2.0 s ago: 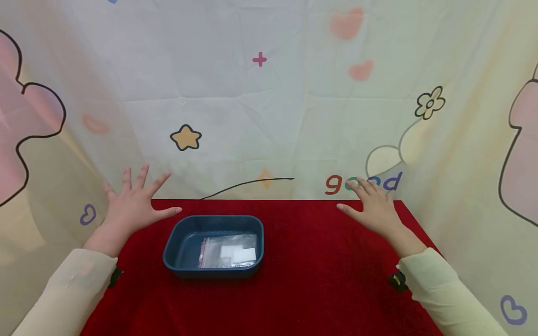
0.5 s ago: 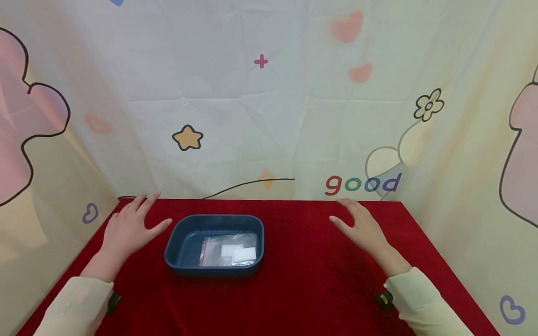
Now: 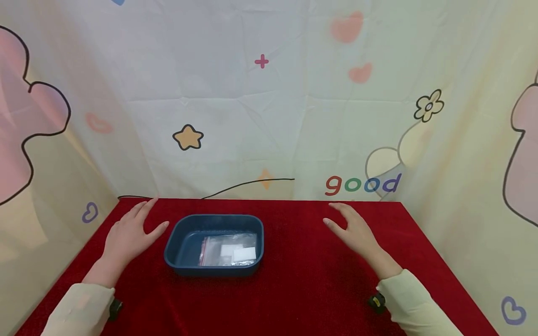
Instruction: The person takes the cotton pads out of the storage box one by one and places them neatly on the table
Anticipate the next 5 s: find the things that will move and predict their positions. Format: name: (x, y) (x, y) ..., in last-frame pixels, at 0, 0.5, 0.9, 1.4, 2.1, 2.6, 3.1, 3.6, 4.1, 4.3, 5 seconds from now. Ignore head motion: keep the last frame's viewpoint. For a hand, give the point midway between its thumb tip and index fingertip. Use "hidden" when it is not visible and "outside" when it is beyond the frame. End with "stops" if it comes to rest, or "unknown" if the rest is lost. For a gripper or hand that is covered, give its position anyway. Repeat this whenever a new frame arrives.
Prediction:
left hand: (171, 210) (172, 214) (174, 217) (176, 221) (181, 221) (181, 222) (183, 224) stops
right hand: (327, 209) (317, 212) (309, 214) (298, 216) (283, 216) (274, 216) (267, 215) (260, 213) (254, 210) (251, 209) (242, 210)

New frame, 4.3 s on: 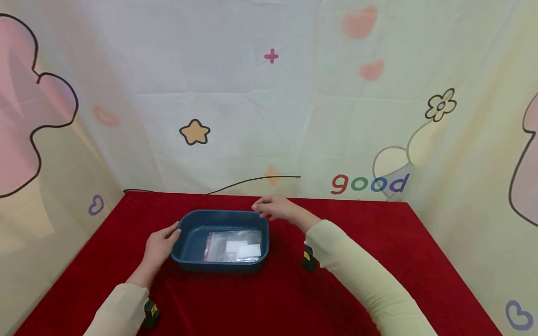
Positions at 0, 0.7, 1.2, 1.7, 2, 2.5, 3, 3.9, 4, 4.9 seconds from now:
small clear zip bag with cotton pad: (235, 246) (235, 246) (235, 246) (235, 246) (235, 246) (235, 246) (234, 245) (235, 243) (235, 242) (232, 235)
right hand: (257, 206) (248, 207) (241, 210) (238, 215) (237, 218) (239, 225) (241, 229) (241, 222) (241, 222) (237, 216)

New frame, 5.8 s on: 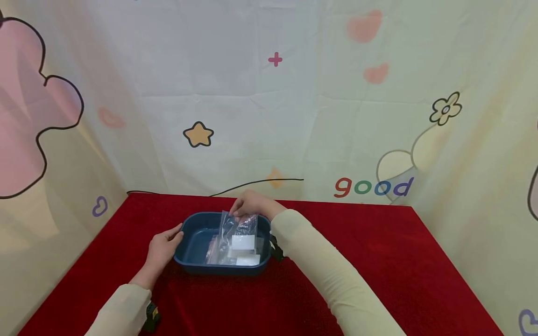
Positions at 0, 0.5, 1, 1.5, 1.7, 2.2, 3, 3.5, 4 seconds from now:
small clear zip bag with cotton pad: (237, 234) (242, 227) (245, 221) (247, 218) (249, 216) (260, 210) (277, 214) (286, 217) (291, 224)
right hand: (239, 213) (242, 207) (247, 202) (252, 197) (256, 196) (271, 191) (287, 196) (297, 202) (302, 209)

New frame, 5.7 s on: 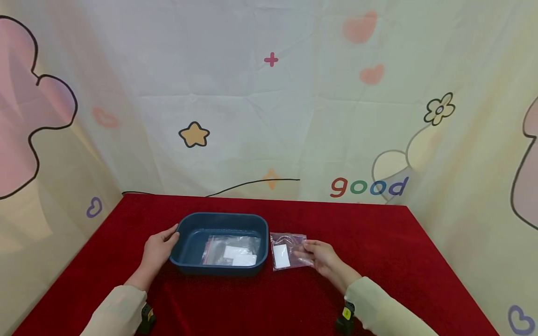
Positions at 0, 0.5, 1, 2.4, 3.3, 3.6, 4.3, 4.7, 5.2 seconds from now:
right hand: (301, 239) (302, 247) (302, 250) (305, 251) (307, 242) (305, 233) (290, 216) (279, 214) (264, 210)

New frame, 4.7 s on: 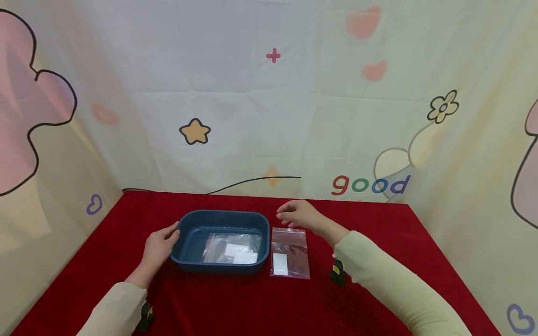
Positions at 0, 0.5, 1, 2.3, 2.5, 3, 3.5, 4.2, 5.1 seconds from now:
right hand: (280, 212) (265, 208) (251, 209) (238, 216) (237, 219) (238, 225) (239, 230) (239, 231) (238, 219)

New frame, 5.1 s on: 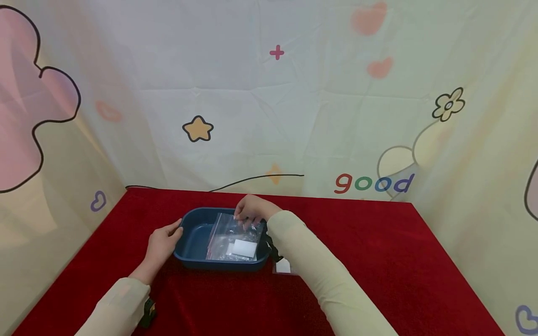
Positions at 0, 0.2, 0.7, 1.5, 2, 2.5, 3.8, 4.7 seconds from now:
larger clear zip bag with cotton pad: (238, 236) (237, 234) (238, 232) (242, 230) (249, 226) (257, 226) (277, 247) (291, 243)
right hand: (241, 216) (241, 214) (242, 211) (244, 206) (251, 204) (262, 205) (282, 223) (299, 224)

